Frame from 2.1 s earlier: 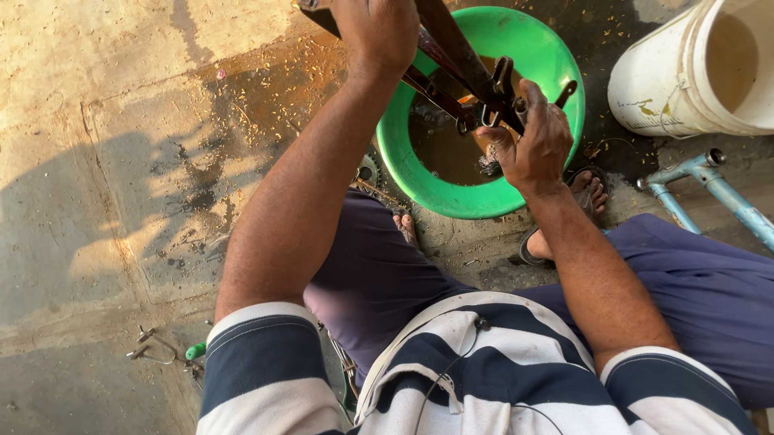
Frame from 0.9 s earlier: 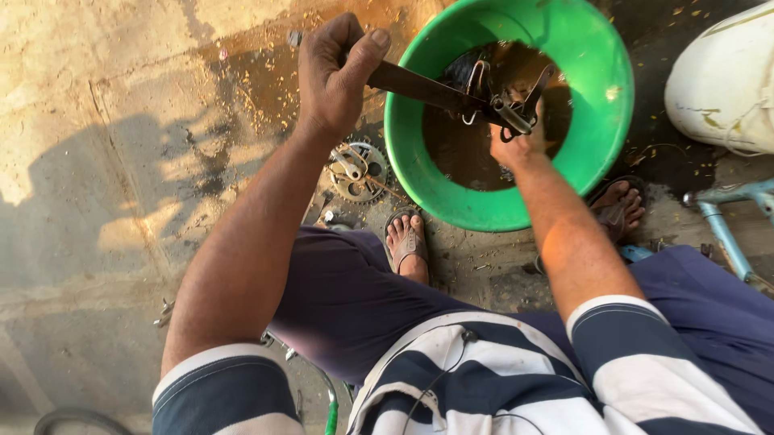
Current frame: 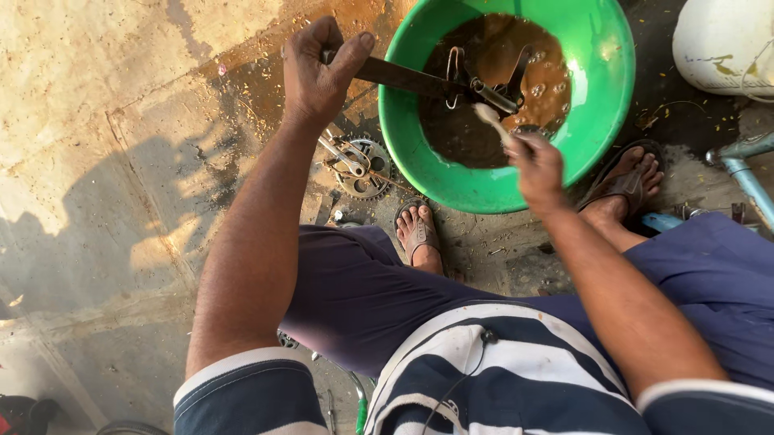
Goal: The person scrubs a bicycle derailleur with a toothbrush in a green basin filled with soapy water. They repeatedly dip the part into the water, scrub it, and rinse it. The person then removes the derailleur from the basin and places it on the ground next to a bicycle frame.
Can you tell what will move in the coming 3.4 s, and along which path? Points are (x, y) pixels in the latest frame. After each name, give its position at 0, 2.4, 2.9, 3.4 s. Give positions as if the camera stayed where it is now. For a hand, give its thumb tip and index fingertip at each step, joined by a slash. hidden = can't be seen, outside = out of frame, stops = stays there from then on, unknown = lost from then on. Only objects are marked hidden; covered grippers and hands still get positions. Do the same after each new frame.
rusty metal bicycle stand: (429, 85) hidden (410, 70) (410, 91)
pale toothbrush: (499, 128) (481, 131) (472, 148) (507, 156)
right hand: (509, 138)/(504, 137) (487, 128)/(486, 131) (470, 132)/(467, 138) (524, 153)/(521, 153)

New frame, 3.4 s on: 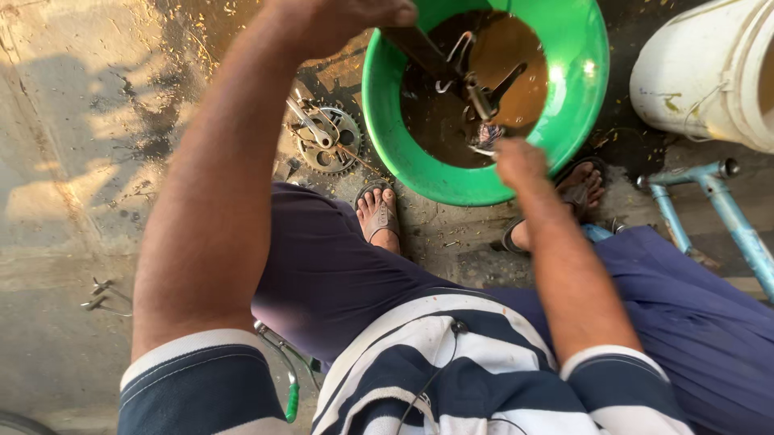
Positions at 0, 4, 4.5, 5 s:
pale toothbrush: (487, 151) (458, 122) (441, 127) (461, 76)
right hand: (503, 151)/(500, 150) (462, 106)/(459, 110) (442, 139)/(449, 137) (465, 98)/(469, 102)

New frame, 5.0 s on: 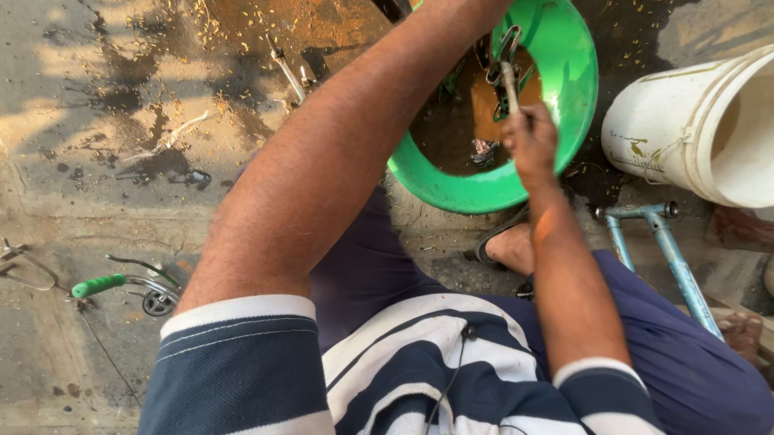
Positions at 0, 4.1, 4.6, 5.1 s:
pale toothbrush: (512, 97) (540, 102) (528, 93) (494, 135)
right hand: (511, 117)/(513, 121) (466, 137)/(467, 143) (471, 129)/(471, 135) (474, 146)/(477, 138)

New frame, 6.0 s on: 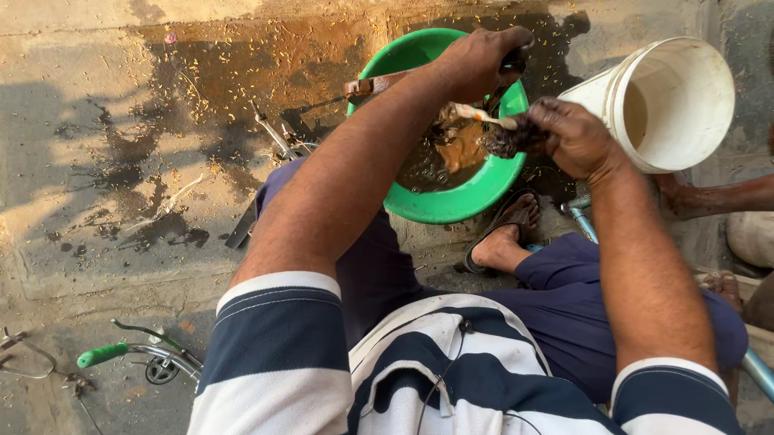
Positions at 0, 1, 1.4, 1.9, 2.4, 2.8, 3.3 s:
rusty metal bicycle stand: (484, 82) (493, 85) (506, 79) (500, 84) (508, 89) (502, 79) (494, 79)
dark wet scrubbing rag: (508, 138) (550, 49) (551, 72) (509, 109) (477, 152) (456, 180) (533, 63)
left hand: (513, 80)/(522, 41) (534, 73)/(521, 67) (540, 54)/(523, 44) (500, 98)/(492, 76) (502, 120)/(505, 100) (503, 89)/(490, 97) (494, 95)/(478, 85)
right hand: (537, 113)/(523, 117) (557, 66)/(549, 36) (526, 75)/(549, 57) (499, 107)/(505, 107) (463, 182)/(458, 161) (460, 177)/(454, 171) (515, 80)/(506, 68)

